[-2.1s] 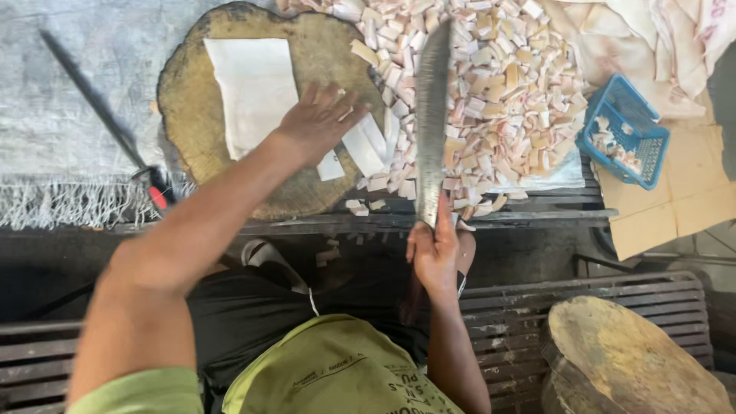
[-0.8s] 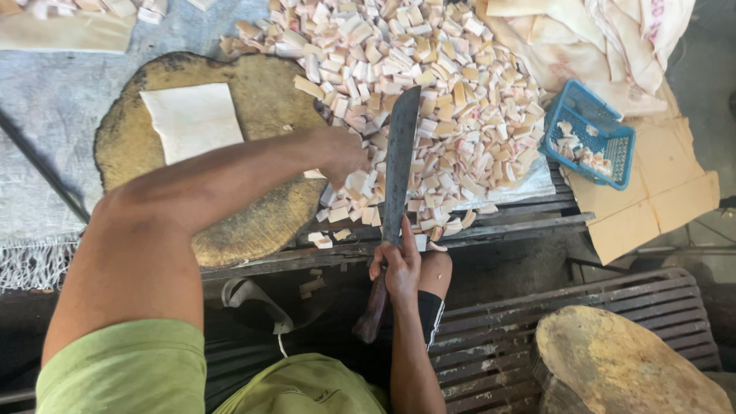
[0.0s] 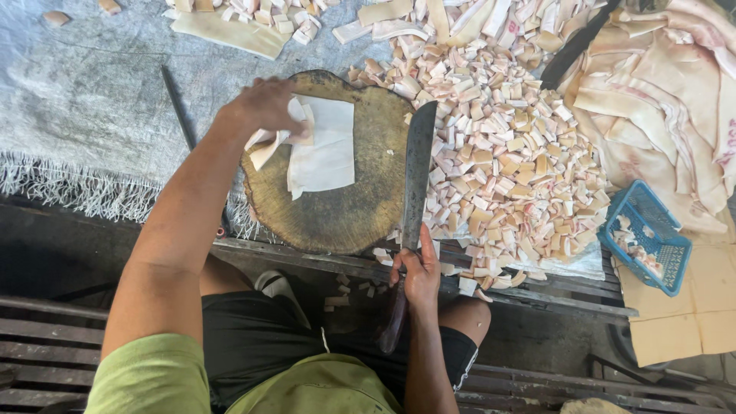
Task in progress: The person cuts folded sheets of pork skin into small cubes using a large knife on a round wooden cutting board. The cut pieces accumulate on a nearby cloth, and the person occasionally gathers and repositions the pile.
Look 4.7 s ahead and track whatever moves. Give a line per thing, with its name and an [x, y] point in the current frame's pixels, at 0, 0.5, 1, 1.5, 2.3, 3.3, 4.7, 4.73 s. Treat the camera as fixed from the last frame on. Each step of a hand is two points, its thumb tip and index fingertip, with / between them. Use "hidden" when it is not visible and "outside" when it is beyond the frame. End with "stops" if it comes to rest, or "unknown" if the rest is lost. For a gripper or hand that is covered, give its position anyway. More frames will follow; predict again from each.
large knife: [413, 213] [428, 227] [452, 218] [400, 207] [399, 215] [367, 222] [386, 205] [398, 197]
white sheet of pork skin: [322, 146] [320, 152] [382, 139] [337, 204] [323, 206] [316, 210] [325, 217] [325, 217]
bunch of pork skin strips: [276, 132] [260, 123] stops
left hand: [302, 136]/[293, 85] [336, 131]/[329, 107] [373, 118]/[365, 96] [309, 202]/[298, 193] [306, 197]/[299, 183] [302, 208]/[293, 191] [301, 214]/[288, 187] [299, 214]/[286, 189]
right hand: [405, 252]/[423, 220] [419, 264]/[439, 234] [436, 268]/[461, 236] [409, 275]/[420, 243] [409, 283]/[419, 249] [384, 280]/[392, 243] [394, 287]/[410, 252] [403, 291]/[420, 258]

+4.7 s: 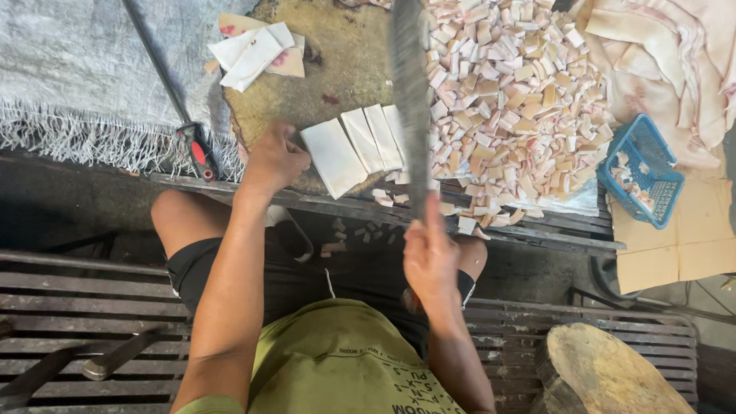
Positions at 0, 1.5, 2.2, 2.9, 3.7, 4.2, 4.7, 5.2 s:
large knife: [415, 132] [470, 192] [465, 191] [467, 192] [463, 192] [434, 155] [476, 131] [466, 136]
curled pork skin strip: hidden [417, 176] [417, 176] [429, 209] [350, 83] stops
tan pork skin strip: hidden [405, 154] [327, 72] [313, 56] stops
white pork skin strip: hidden [377, 154] [377, 154] [377, 154] [375, 153] [391, 151] [385, 152] [396, 154]
left hand: [305, 156]/[290, 128] [358, 148]/[372, 148] [321, 97]/[332, 65] [414, 200]/[416, 198] [349, 144]/[353, 131] [381, 154]/[375, 133] [350, 168]/[352, 151] [367, 171]/[367, 160]
right hand: [419, 231]/[439, 197] [457, 235]/[475, 210] [454, 232]/[472, 206] [455, 233]/[471, 207] [452, 230]/[469, 205] [428, 220]/[444, 189] [444, 223]/[467, 198] [442, 226]/[462, 198]

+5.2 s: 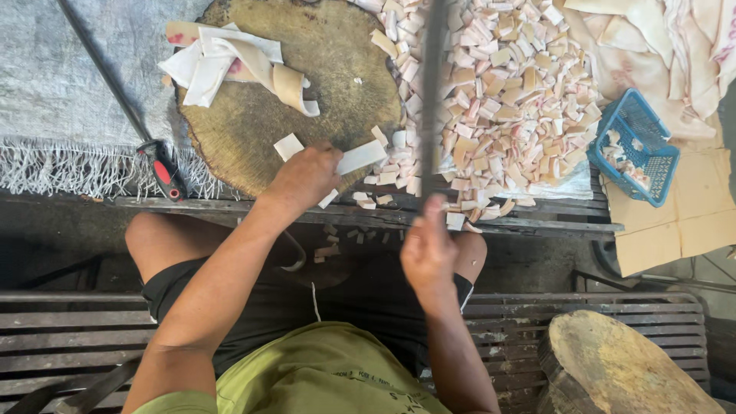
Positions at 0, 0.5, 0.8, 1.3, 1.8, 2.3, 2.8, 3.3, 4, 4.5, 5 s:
large knife: [430, 132] [399, 141] [432, 142] [390, 165] [434, 138] [398, 160] [407, 149] [415, 141] [360, 183] [360, 198] [401, 173]
curled pork skin strip: [290, 87] [290, 87] [290, 87] [290, 87] [290, 87] [290, 87] [290, 87] [290, 87] [290, 87] [308, 82] [342, 158]
white pork skin strip: [291, 149] [291, 149] [291, 149] [305, 175] [349, 160] [336, 169] [345, 164] [350, 161] [341, 165] hidden hidden
left hand: [335, 177]/[335, 165] [341, 172]/[339, 157] [338, 171]/[336, 148] [296, 188]/[289, 159] [350, 177]/[346, 153] [317, 193]/[313, 165] [331, 181]/[326, 158] [342, 176]/[334, 159] [281, 131]/[299, 99] [299, 101]/[299, 86] [341, 177]/[335, 148]
right hand: [416, 228]/[432, 197] [401, 236]/[413, 198] [420, 239]/[441, 208] [400, 251]/[412, 216] [434, 224]/[447, 192] [412, 242]/[423, 206] [418, 239]/[429, 207] [419, 238]/[435, 207] [383, 254]/[390, 215] [387, 262]/[397, 225] [406, 230]/[420, 197]

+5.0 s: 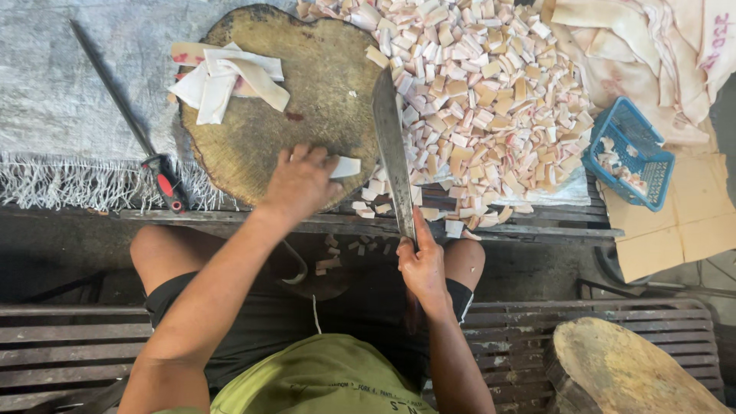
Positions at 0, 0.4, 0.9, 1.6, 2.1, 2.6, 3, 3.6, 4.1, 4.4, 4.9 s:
large knife: [398, 184] [416, 142] [385, 153] [399, 154] [405, 154] [386, 170] [386, 180] [421, 181] [473, 166] [364, 185] [362, 178]
curled pork skin strip: [338, 168] [344, 177] [320, 184] [328, 176] [327, 177] hidden hidden hidden hidden hidden hidden
white pork skin strip: hidden hidden hidden hidden hidden [190, 85] [194, 85] [307, 131] [319, 170] [322, 173] [330, 175]
left hand: [339, 189]/[333, 161] [343, 194]/[331, 173] [281, 206]/[295, 187] [299, 191]/[316, 178] [307, 190]/[316, 181] [240, 137]/[212, 99] [236, 120]/[202, 97] [291, 140]/[293, 138] [295, 172]/[297, 164] [305, 171]/[307, 163] [322, 174]/[322, 167]
right hand: [405, 240]/[418, 206] [404, 249]/[423, 221] [389, 255]/[404, 222] [411, 253]/[425, 219] [413, 255]/[427, 222] [396, 260]/[410, 225] [404, 240]/[413, 208] [424, 233]/[436, 199] [442, 248]/[473, 224] [388, 256]/[393, 218] [388, 254]/[391, 218]

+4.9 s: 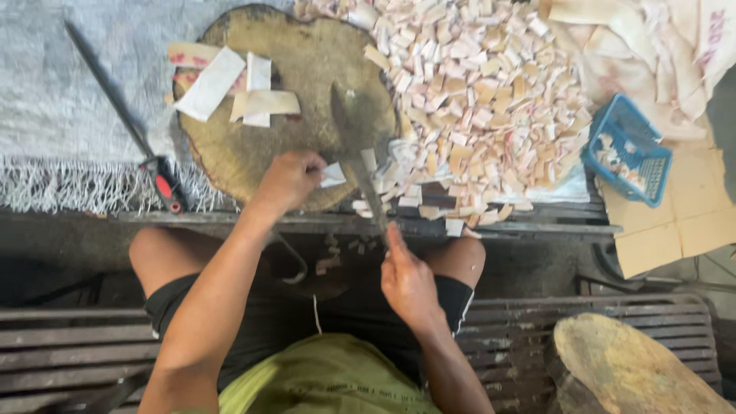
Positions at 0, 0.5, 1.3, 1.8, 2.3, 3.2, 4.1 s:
large knife: [363, 178] [370, 184] [379, 177] [337, 215] [415, 185] [400, 167] [379, 175]
tan pork skin strip: [266, 103] [266, 103] [266, 103] [278, 102] [321, 123] [330, 184] [315, 187]
white pork skin strip: [331, 175] [328, 176] [354, 169] hidden hidden hidden hidden
left hand: [323, 175]/[322, 167] [297, 168]/[296, 148] [350, 191]/[355, 163] [243, 134]/[243, 94] [318, 140]/[321, 114] [303, 204]/[307, 189] [301, 195]/[314, 183]
right hand: [390, 254]/[393, 217] [394, 262]/[403, 227] [398, 253]/[405, 215] [381, 281]/[383, 243] [422, 243]/[431, 210] [413, 254]/[427, 219] [400, 266]/[412, 230]

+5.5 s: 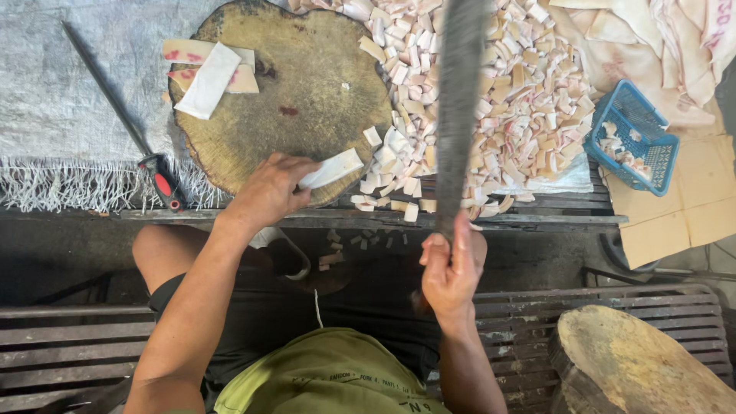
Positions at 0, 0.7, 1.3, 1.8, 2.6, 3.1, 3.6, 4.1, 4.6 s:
large knife: [454, 138] [344, 172] [358, 167] [355, 168] [403, 181] [451, 131] [402, 147] [361, 178] [345, 180]
narrow white pork skin strip: [330, 170] [320, 172] [312, 175] [316, 171] hidden hidden hidden hidden hidden
wide white pork skin strip: [208, 80] [208, 80] [208, 80] [216, 76] [316, 151] [321, 180] stops
left hand: [308, 198]/[317, 164] [305, 190]/[305, 165] [305, 193]/[304, 161] [233, 124]/[196, 82] [299, 155]/[299, 138] [293, 185]/[291, 175] [301, 174]/[297, 162] [306, 175]/[303, 168] [312, 170]/[306, 163]
right hand: [439, 244]/[461, 216] [383, 244]/[386, 208] [389, 255]/[398, 218] [382, 255]/[393, 217] [413, 240]/[421, 207] [420, 252]/[443, 228] [400, 252]/[414, 220] [384, 251]/[392, 217] [381, 255]/[382, 219]

